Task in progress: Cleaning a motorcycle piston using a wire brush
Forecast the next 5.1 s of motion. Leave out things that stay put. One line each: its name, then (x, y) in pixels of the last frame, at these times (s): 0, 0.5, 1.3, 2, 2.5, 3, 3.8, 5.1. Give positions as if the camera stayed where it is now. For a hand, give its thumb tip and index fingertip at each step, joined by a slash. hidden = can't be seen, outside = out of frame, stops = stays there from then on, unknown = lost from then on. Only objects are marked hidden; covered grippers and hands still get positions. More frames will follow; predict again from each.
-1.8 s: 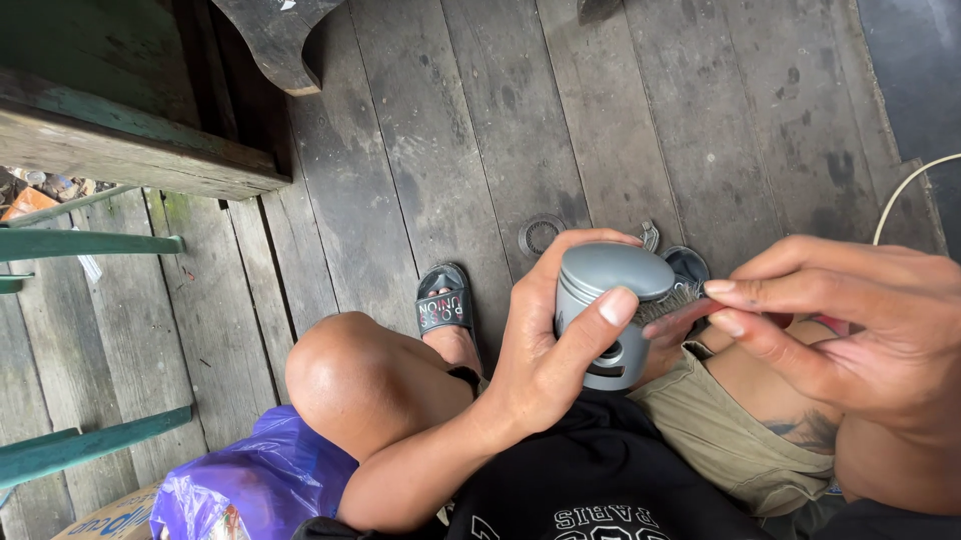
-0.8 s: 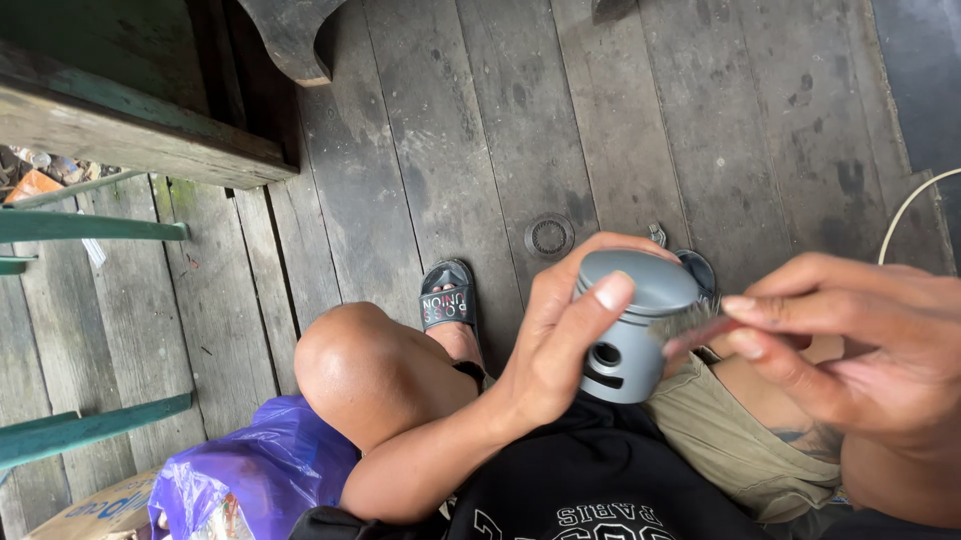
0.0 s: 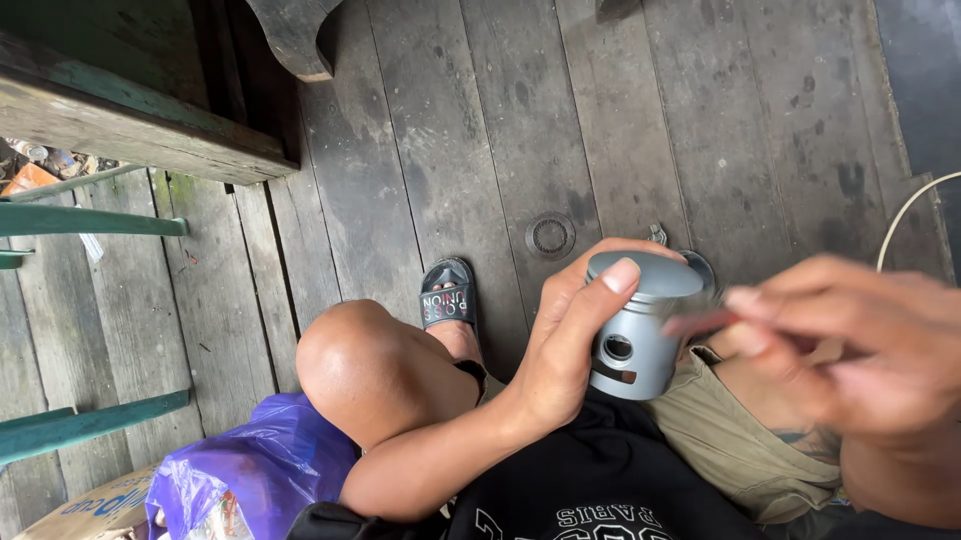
red-handled wire brush: (727, 315) (732, 314) (705, 365) (744, 313) (735, 315) (738, 324) (749, 330) (746, 336)
left hand: (632, 269)/(680, 268) (624, 262)/(673, 264) (624, 276)/(675, 276) (621, 273)/(670, 267) (624, 274)/(669, 263) (627, 275)/(673, 268) (637, 287)/(681, 282) (641, 297)/(688, 286)
right hand: (739, 324)/(736, 303) (736, 321)/(733, 294) (731, 353)/(718, 333) (749, 319)/(726, 293) (734, 335)/(708, 312) (737, 331)/(729, 309) (748, 340)/(734, 337) (748, 349)/(736, 341)

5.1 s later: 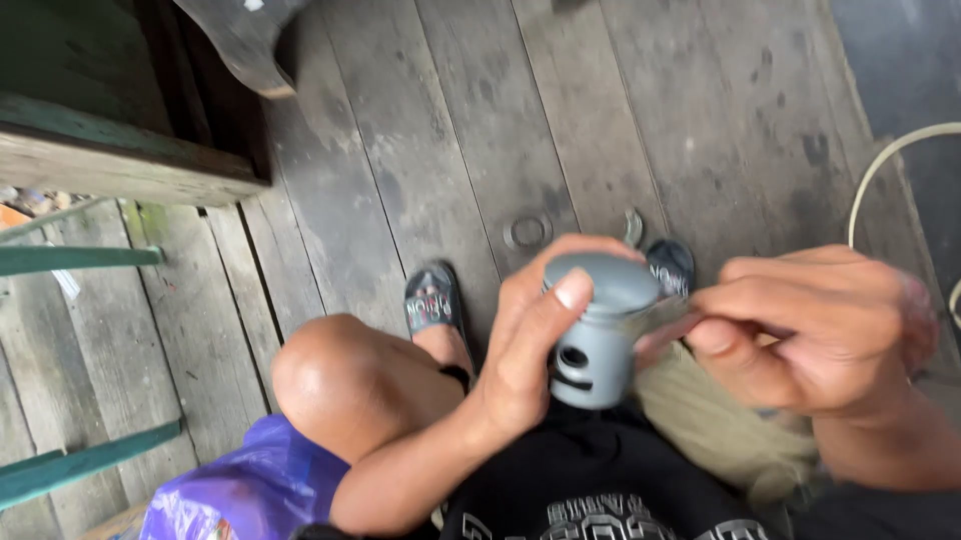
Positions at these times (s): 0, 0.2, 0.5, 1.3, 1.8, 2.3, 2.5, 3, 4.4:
red-handled wire brush: (692, 321) (660, 364) (694, 341) (662, 376) (699, 322) (680, 361) (666, 367) (690, 336) (706, 315)
right hand: (693, 334)/(686, 327) (679, 359)/(680, 352) (711, 334)/(700, 337) (669, 367)/(704, 379) (686, 331)/(669, 355) (695, 350)/(740, 382) (679, 365)/(657, 382) (682, 356)/(663, 374) (703, 320)/(706, 329)

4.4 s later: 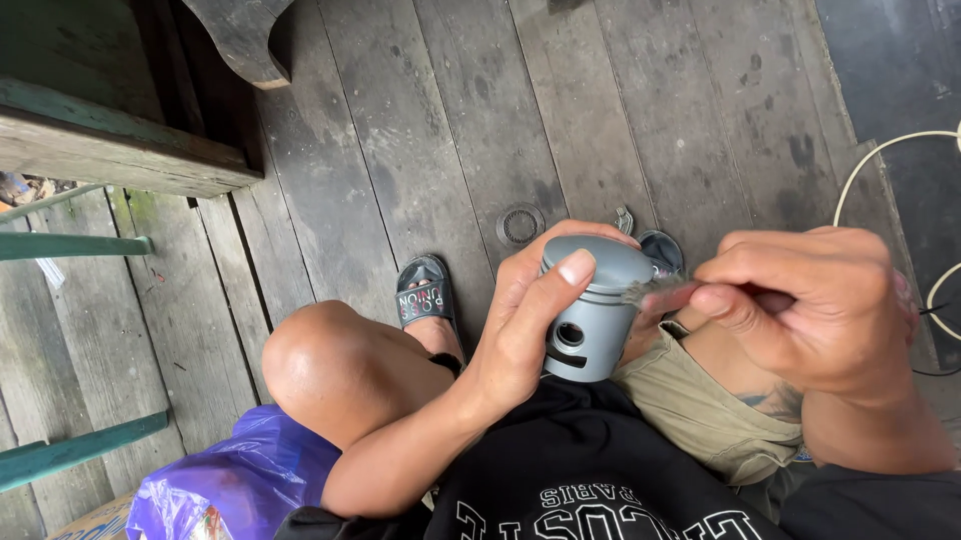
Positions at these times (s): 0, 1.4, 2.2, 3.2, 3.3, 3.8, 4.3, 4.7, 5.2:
gray metal piston: (593, 307) (603, 282) (603, 263) (613, 277) (605, 274) (593, 272) (614, 289) (622, 285) (631, 283)
red-handled wire brush: (698, 293) (726, 295) (682, 287) (714, 294) (701, 293) (709, 280) (713, 301) (706, 306) (699, 312)
left hand: (585, 259)/(628, 254) (620, 337)/(595, 206) (635, 299)/(557, 197) (648, 322)/(589, 209) (638, 319)/(580, 204) (635, 314)/(586, 207) (651, 340)/(603, 215) (652, 337)/(588, 207) (648, 336)/(593, 221)
right hand: (695, 296)/(698, 307) (731, 299)/(709, 291) (678, 294)/(693, 285) (724, 303)/(737, 278) (711, 301)/(729, 270) (712, 289)/(726, 260) (714, 313)/(722, 280) (703, 318)/(714, 286) (687, 324)/(708, 301)

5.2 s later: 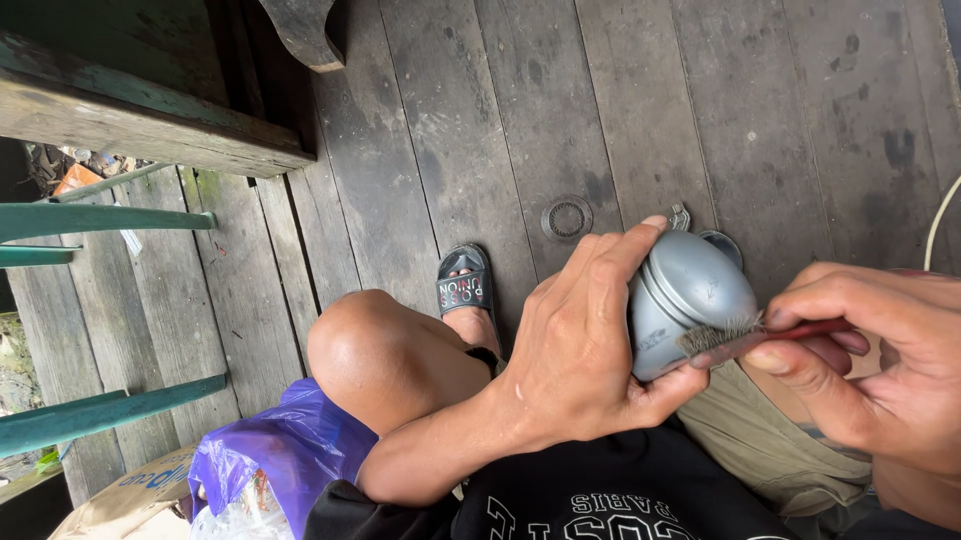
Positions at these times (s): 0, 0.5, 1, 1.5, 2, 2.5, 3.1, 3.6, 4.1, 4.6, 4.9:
gray metal piston: (688, 301) (703, 321) (707, 325) (666, 322) (649, 318) (645, 303) (644, 293) (644, 286) (649, 284) (666, 271) (652, 269)
red-handled wire brush: (763, 336) (774, 370) (807, 322) (794, 297) (741, 325) (703, 388) (752, 328) (739, 336) (788, 300) (716, 310) (736, 302)
left hand: (703, 359)/(649, 231) (718, 396)/(684, 238) (665, 323)/(693, 238) (624, 291)/(695, 235) (608, 299)/(663, 237) (620, 313)/(648, 218) (636, 292)/(648, 203) (624, 284)/(644, 202) (637, 313)/(630, 193) (670, 306)/(634, 206) (655, 305)/(600, 188)
right hand: (748, 348)/(775, 324) (773, 382)/(793, 355) (825, 341)/(788, 330) (803, 313)/(791, 275) (754, 329)/(739, 300) (723, 386)/(692, 351) (766, 335)/(745, 303) (757, 336)/(729, 298) (793, 310)/(786, 281) (718, 307)/(721, 280) (738, 298)/(747, 275)

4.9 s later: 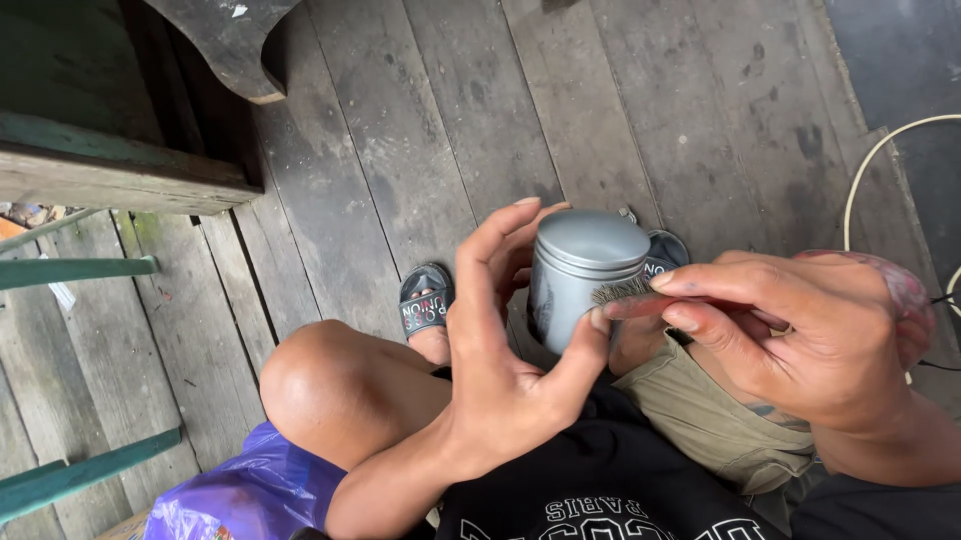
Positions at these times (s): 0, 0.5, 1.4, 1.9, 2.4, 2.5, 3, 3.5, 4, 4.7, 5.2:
gray metal piston: (587, 280) (590, 288) (588, 300) (615, 319) (601, 303) (600, 301) (599, 283) (585, 257) (593, 268) (557, 273) (532, 288)
red-handled wire brush: (670, 303) (682, 314) (721, 310) (733, 310) (717, 317) (698, 324) (709, 287) (643, 342) (710, 265) (699, 310) (689, 301)
left hand: (595, 314)/(531, 208) (600, 319)/(567, 209) (605, 355)/(538, 228) (599, 344)/(609, 228) (581, 319)/(607, 212) (577, 316)/(605, 213) (570, 284)/(603, 202) (529, 236)/(621, 244) (552, 266)/(577, 248) (506, 277)/(578, 228) (555, 318)/(512, 216)
right hand: (671, 299)/(677, 277) (684, 311)/(684, 278) (727, 317)/(721, 284) (735, 328)/(724, 301) (717, 330)/(714, 318) (694, 332)/(694, 307) (721, 293)/(714, 269) (661, 336)/(658, 309) (705, 276)/(701, 255) (703, 306)/(696, 288) (700, 303)/(697, 276)

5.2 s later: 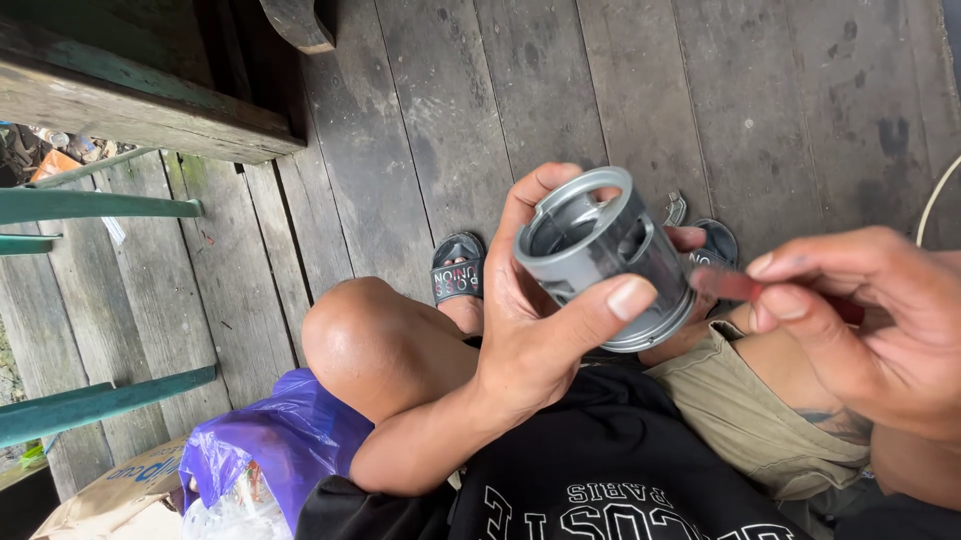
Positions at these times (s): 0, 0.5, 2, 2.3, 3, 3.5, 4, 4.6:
gray metal piston: (605, 258) (597, 265) (644, 272) (653, 269) (649, 277) (659, 282) (659, 278) (651, 276)
red-handled wire brush: (763, 291) (762, 289) (754, 325) (729, 338) (772, 341) (761, 349) (742, 348) (776, 374)
left hand: (633, 291)/(588, 180) (639, 292)/(592, 200) (662, 303)/(648, 186) (674, 299)/(655, 190) (659, 317)/(650, 182) (668, 322)/(661, 190) (677, 316)/(658, 190) (654, 310)/(652, 181)
right hand: (776, 294)/(776, 265) (768, 298)/(762, 269) (764, 337)/(750, 299) (731, 351)/(721, 315) (796, 357)/(778, 315) (783, 372)/(761, 337) (752, 365)/(745, 327) (809, 386)/(769, 355)

